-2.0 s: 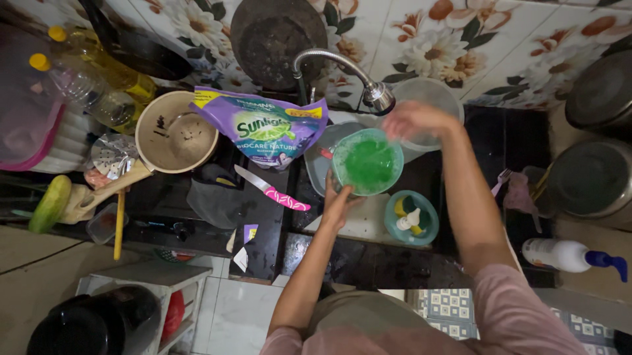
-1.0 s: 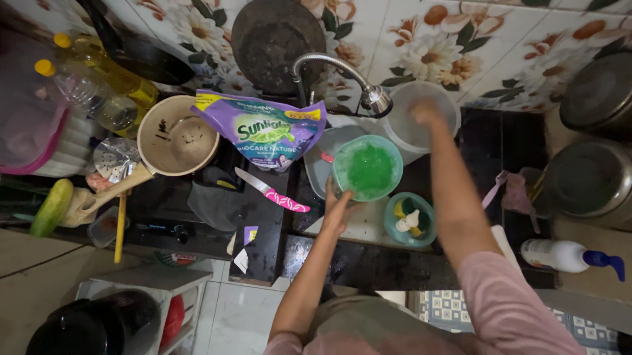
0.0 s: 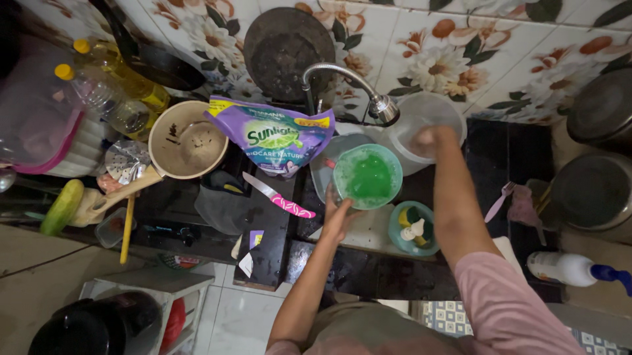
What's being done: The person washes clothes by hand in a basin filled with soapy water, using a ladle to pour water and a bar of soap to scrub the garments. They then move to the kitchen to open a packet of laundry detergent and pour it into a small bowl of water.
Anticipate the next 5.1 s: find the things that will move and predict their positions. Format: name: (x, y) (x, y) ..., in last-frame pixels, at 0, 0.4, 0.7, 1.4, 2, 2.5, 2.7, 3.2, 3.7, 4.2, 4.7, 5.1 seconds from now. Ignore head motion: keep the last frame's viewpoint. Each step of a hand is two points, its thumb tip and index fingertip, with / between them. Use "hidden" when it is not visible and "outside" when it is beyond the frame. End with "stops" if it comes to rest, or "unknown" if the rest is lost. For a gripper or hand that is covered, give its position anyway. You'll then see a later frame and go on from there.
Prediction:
translucent green soap dispenser bowl: (367, 177) (371, 175) (373, 177) (375, 178) (375, 181) (372, 202) (364, 220) (359, 259) (353, 273) (357, 288) hidden hidden
teal dispenser lid with white pump and sponge: (415, 229) (415, 229) (415, 229) (415, 229) (415, 229) (415, 229) (414, 229) (415, 227) (399, 270) (362, 282) (358, 270) (358, 274)
left hand: (352, 198)/(333, 180) (355, 199)/(336, 179) (356, 202)/(337, 182) (357, 201)/(339, 182) (356, 204)/(338, 186) (351, 225)/(333, 201) (345, 245)/(323, 220) (347, 293)/(319, 264) (350, 306)/(317, 283) (335, 291)/(322, 276) (333, 288)/(320, 270) (334, 287)/(318, 270)
right hand: (409, 136)/(405, 143) (386, 151)/(377, 158) (413, 118)/(411, 120) (399, 134)/(389, 136) (397, 145)/(385, 152) (428, 212)/(425, 200) (417, 246)/(412, 225) (417, 225)/(415, 206) (394, 260)/(392, 244) (337, 287)/(339, 267) (331, 272)/(336, 255) (331, 277)/(339, 255)

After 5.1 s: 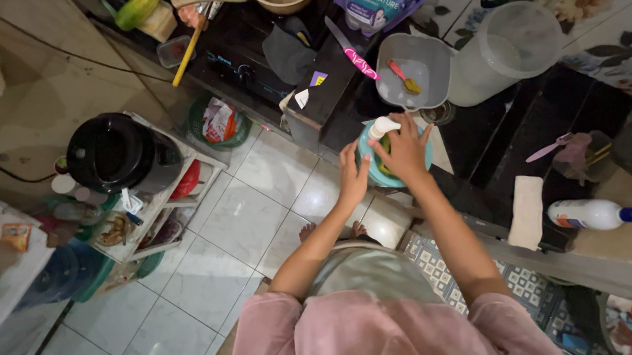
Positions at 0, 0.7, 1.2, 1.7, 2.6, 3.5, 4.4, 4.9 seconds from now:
teal dispenser lid with white pump and sponge: (394, 152) (394, 152) (395, 152) (394, 154) (397, 143) stops
left hand: (366, 157)/(357, 140) (373, 172)/(356, 148) (377, 173)/(364, 157) (382, 176)/(363, 156) (382, 164)/(354, 125) (390, 164)/(365, 136) (384, 144)/(372, 118) (386, 141)/(380, 115)
right hand: (369, 145)/(384, 130) (367, 148)/(381, 133) (367, 146)/(383, 138) (420, 157)/(428, 149) (421, 147)/(436, 137) (417, 164)/(420, 167) (425, 146)/(432, 139) (420, 112)/(415, 113)

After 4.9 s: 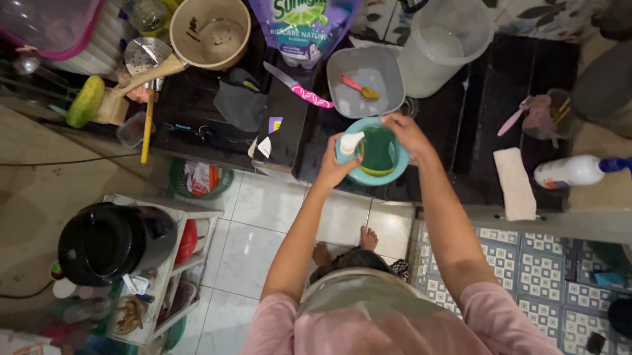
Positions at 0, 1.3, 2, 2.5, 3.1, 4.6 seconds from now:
teal dispenser lid with white pump and sponge: (373, 151) (372, 168) (372, 166) (370, 166) (372, 166) (426, 136)
left hand: (360, 159)/(346, 135) (352, 168)/(337, 147) (354, 180)/(338, 162) (353, 162)/(342, 146) (352, 159)/(338, 139) (408, 118)/(402, 105)
right hand: (384, 120)/(379, 121) (392, 151)/(390, 139) (400, 161)/(404, 157) (390, 140)/(386, 142) (377, 137)/(379, 135) (455, 138)/(446, 135)

